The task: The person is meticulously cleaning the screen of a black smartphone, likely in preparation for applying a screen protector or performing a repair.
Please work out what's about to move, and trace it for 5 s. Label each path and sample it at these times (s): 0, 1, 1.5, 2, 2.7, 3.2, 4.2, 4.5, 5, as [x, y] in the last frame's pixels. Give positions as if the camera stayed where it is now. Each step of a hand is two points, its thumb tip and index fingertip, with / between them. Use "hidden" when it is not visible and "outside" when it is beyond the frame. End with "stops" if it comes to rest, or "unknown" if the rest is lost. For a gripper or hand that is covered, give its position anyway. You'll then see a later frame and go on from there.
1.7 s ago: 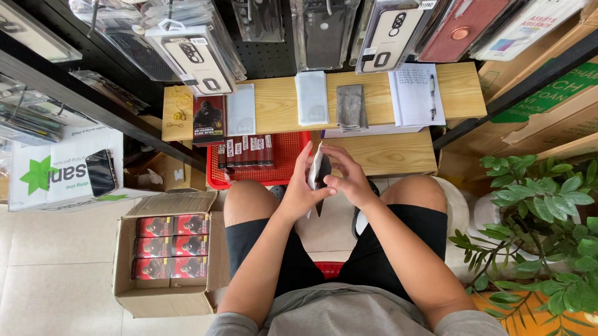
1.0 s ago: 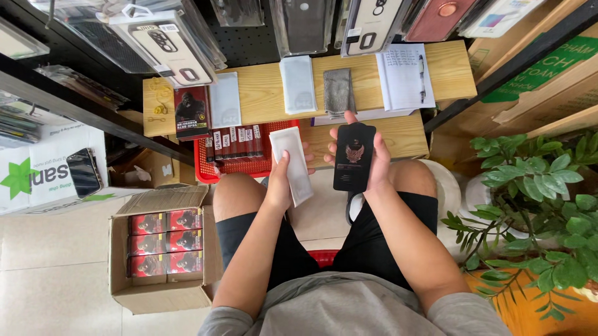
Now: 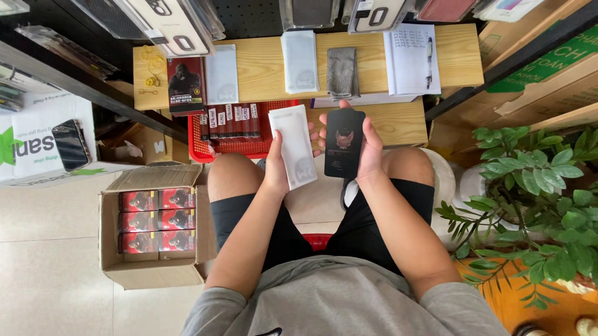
black glass screen protector: [343, 144] [322, 155] [300, 151] [286, 144] [278, 139] [279, 139] [280, 139] [293, 141] [271, 131]
white paper sleeve: [293, 147] [317, 171] [299, 155] [285, 148] [277, 143] [276, 142] [276, 144] [289, 145] [264, 136]
gray cleaning cloth: [343, 72] [343, 72] [343, 72] [341, 78] [340, 79] [331, 80] [316, 141] [330, 107] [280, 154]
left hand: [278, 128]/[313, 122] [304, 137]/[334, 145] [279, 126]/[314, 129] [262, 121]/[296, 121] [257, 118]/[288, 119] [257, 119]/[289, 118] [253, 123]/[288, 116] [277, 123]/[305, 122] [249, 120]/[283, 115]
right hand: [368, 120]/[341, 102] [347, 124]/[329, 106] [347, 91]/[346, 85] [345, 74]/[360, 63] [340, 79]/[355, 66] [333, 78]/[337, 74] [314, 128]/[316, 121] [327, 111]/[326, 109] [278, 168]/[265, 162]

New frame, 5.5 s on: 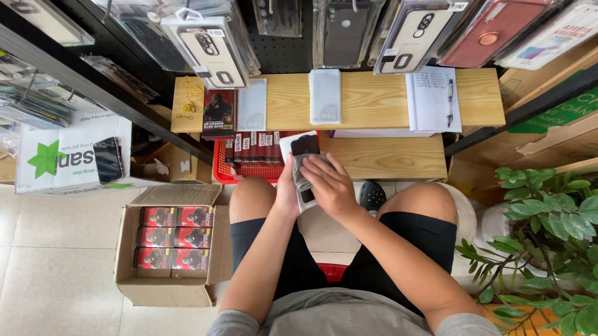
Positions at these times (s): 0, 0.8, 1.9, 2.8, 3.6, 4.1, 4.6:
black glass screen protector: [308, 165] [313, 176] [317, 173] [316, 176] [298, 167] [306, 164] [310, 167]
gray cleaning cloth: [311, 171] [322, 160] [333, 159] [317, 158] [350, 153] [313, 158] [306, 170]
left hand: [290, 152]/[317, 149] [302, 156]/[321, 156] [306, 157]/[314, 151] [308, 156]/[319, 153] [279, 145]/[311, 145] [290, 148]/[313, 148] [293, 151]/[315, 150]
right hand: [310, 177]/[300, 168] [314, 172]/[305, 162] [332, 153]/[338, 150] [319, 155]/[318, 150] [358, 145]/[357, 143] [298, 184]/[290, 167] [309, 176]/[297, 165]

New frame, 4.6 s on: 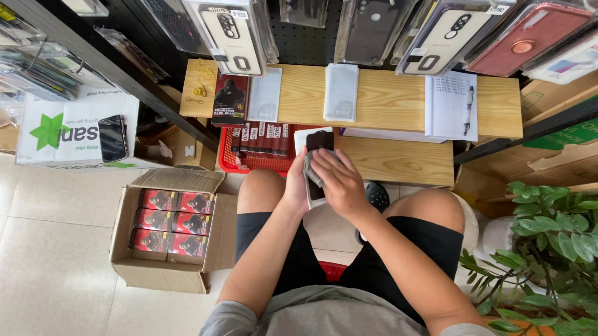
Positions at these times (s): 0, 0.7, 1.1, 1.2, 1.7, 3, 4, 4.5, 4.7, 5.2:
black glass screen protector: [320, 163] [313, 164] [294, 150] [288, 147] [321, 173] [292, 151] [331, 179] [312, 158] [300, 155] [307, 162]
white paper sleeve: [311, 167] [305, 165] [286, 151] [282, 151] [310, 172] [287, 154] [322, 180] [305, 160] [293, 158] [303, 163]
gray cleaning cloth: [318, 167] [322, 161] [307, 188] [304, 198] [327, 151] [339, 187] [343, 150] [313, 188] [309, 205] [352, 169]
left hand: [304, 146]/[326, 147] [301, 145]/[320, 146] [272, 131]/[303, 127] [267, 130]/[297, 125] [315, 146]/[327, 146] [269, 133]/[302, 128] [328, 155]/[337, 151] [296, 144]/[326, 144] [279, 136]/[314, 135] [288, 140]/[324, 141]
right hand: [320, 173]/[309, 161] [310, 180]/[300, 168] [302, 208]/[290, 199] [313, 204]/[301, 196] [323, 165]/[323, 147] [341, 178]/[340, 167] [347, 146]/[350, 145] [316, 183]/[312, 180] [310, 199]/[306, 195] [361, 156]/[370, 135]

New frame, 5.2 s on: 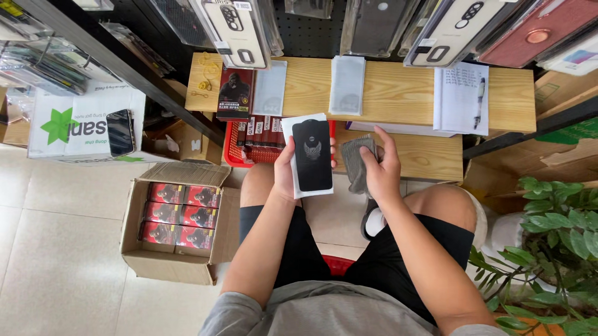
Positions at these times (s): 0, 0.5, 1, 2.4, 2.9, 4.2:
black glass screen protector: [312, 155] [333, 161] [347, 170] [354, 175] [340, 170] [310, 150]
white paper sleeve: [307, 157] [326, 157] [331, 163] [344, 191] [331, 176] [299, 152]
gray cleaning cloth: [358, 162] [358, 161] [367, 170] [377, 171] [367, 153] [315, 180]
left hand: [293, 133]/[329, 134] [334, 152]/[336, 136] [339, 150]/[340, 141] [341, 163]/[374, 174] [325, 152]/[359, 159] [294, 142]/[321, 136]
right hand: [367, 149]/[376, 129] [354, 150]/[355, 135] [357, 154]/[353, 140] [388, 151]/[353, 140] [372, 139]/[369, 127] [313, 193]/[298, 182]

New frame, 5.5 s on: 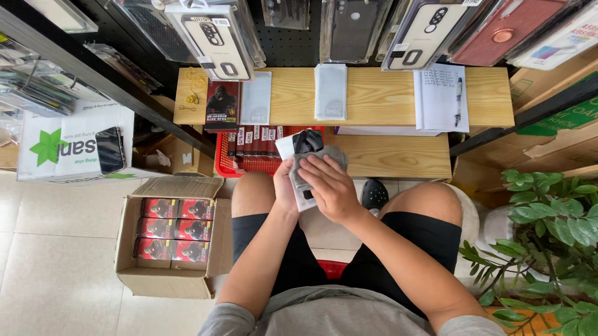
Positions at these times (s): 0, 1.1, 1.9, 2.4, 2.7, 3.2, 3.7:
black glass screen protector: [310, 162] [328, 175] [332, 185] [329, 178] [325, 174] [294, 154] [295, 156]
white paper sleeve: [298, 171] [318, 180] [323, 183] [318, 184] [315, 180] [282, 164] [285, 166]
gray cleaning cloth: [319, 165] [348, 155] [341, 152] [354, 151] [359, 148] [300, 173] [328, 173]
left hand: [296, 155]/[312, 150] [322, 160]/[329, 153] [333, 164]/[336, 159] [324, 163]/[331, 161] [316, 155]/[334, 159] [281, 147]/[305, 142] [281, 146]/[304, 140]
right hand: [310, 182]/[297, 170] [343, 143]/[352, 148] [340, 145]/[352, 151] [352, 139]/[363, 147] [365, 138]/[364, 141] [298, 189]/[285, 182] [330, 161]/[330, 157]

